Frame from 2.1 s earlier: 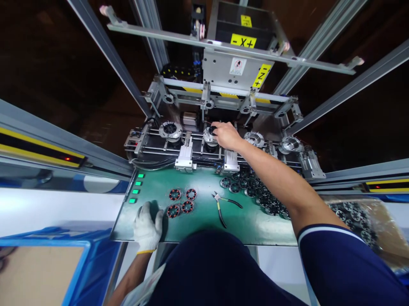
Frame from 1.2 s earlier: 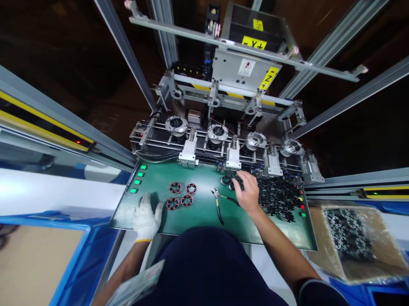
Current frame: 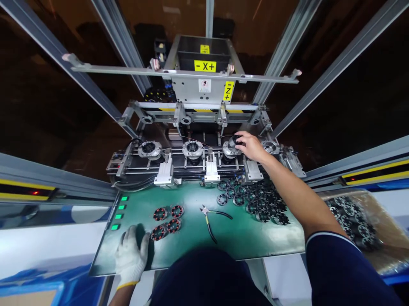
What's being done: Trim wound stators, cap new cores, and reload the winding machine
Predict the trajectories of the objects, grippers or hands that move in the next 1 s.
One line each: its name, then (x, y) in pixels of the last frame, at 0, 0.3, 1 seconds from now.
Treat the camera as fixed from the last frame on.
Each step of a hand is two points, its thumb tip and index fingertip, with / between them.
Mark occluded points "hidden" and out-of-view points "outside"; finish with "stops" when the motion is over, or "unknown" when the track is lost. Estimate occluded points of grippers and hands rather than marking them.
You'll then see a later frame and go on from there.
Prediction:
right hand: (235, 145)/(234, 145) (236, 149)/(231, 149) (241, 153)/(231, 151)

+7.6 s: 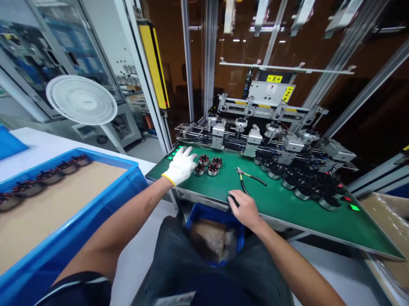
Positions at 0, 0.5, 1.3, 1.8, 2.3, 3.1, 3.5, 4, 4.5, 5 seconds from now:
copper-wound stator: (199, 170) (202, 173) hidden hidden hidden (191, 173) stops
copper-wound stator: (213, 169) (213, 169) (213, 169) (213, 172) (211, 178) (207, 180) stops
left hand: (194, 167)/(194, 167) (201, 182)/(202, 178) (201, 174)/(199, 166) (212, 178)/(212, 176) (214, 180)/(210, 180) unknown
right hand: (229, 197)/(226, 195) (196, 175)/(197, 176) (215, 180)/(217, 183) (210, 177)/(211, 181) (228, 193)/(223, 193) (220, 164)/(220, 160) (202, 162)/(204, 164) (206, 171)/(209, 171) (245, 178)/(241, 173) (227, 167)/(228, 170)

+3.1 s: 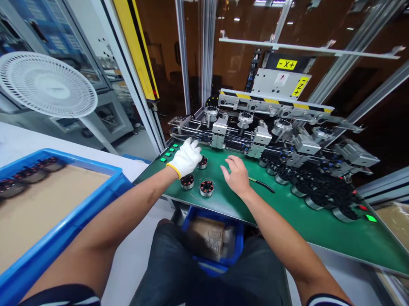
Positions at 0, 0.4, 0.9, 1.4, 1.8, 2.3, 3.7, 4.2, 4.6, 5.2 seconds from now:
copper-wound stator: (218, 165) (218, 165) (218, 165) (218, 165) (218, 165) (218, 165) (238, 265) (224, 248) (210, 240) (175, 221)
right hand: (222, 167)/(221, 162) (201, 165)/(202, 167) (205, 175)/(208, 175) (249, 183)/(245, 177) (229, 171)/(230, 174) (230, 166)/(230, 169) (254, 259)/(221, 243) (241, 255)/(236, 260) (249, 255)/(246, 256) (255, 190)/(261, 179)

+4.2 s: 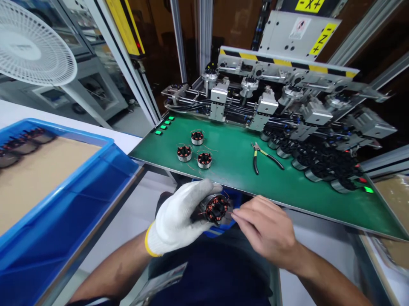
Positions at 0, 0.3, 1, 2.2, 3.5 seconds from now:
cutters with green and black handles: (261, 154) (261, 154) (259, 155) (236, 232) (218, 238)
copper-wound stator: (217, 209) (204, 203) (162, 187) (181, 192) (187, 213)
left hand: (214, 221)/(209, 181) (205, 213)/(199, 179) (180, 195)/(134, 159) (191, 208)/(162, 163) (190, 231)/(185, 174)
right hand: (235, 216)/(230, 220) (243, 216)/(239, 216) (254, 163)/(261, 153) (238, 252)/(228, 226) (232, 294)/(203, 248)

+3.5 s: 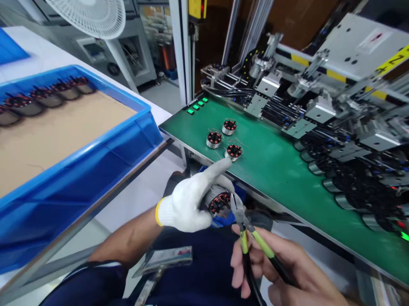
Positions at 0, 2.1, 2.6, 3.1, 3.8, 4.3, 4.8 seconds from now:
cutters with green and black handles: (251, 238) hidden hidden (295, 165) stops
copper-wound stator: (219, 201) hidden hidden outside hidden hidden hidden
copper-wound stator: (214, 139) (214, 139) (214, 139) (214, 139) (212, 158) (223, 190) (217, 185)
left hand: (218, 220)/(230, 162) outside outside (136, 155)/(130, 140) (209, 166)/(211, 122) (214, 202)/(215, 155) (211, 197)/(208, 154)

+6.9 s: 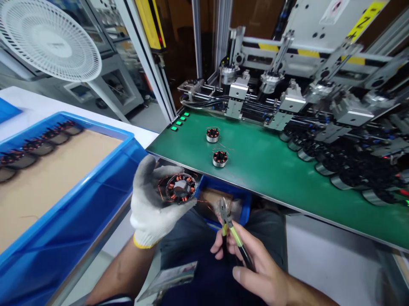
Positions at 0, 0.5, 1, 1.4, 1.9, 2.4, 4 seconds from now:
cutters with green and black handles: (230, 231) (267, 193) (180, 250) (200, 240) (197, 240) (219, 225) hidden
copper-wound stator: (181, 188) (193, 193) (194, 199) (195, 204) (193, 207) (195, 202) hidden
left hand: (196, 201)/(152, 158) (197, 206)/(184, 158) unknown
right hand: (233, 272)/(222, 226) (265, 215)/(251, 183) (238, 248)/(193, 211) (246, 298)/(214, 268) (232, 290)/(210, 271) (250, 266)/(231, 217) unknown

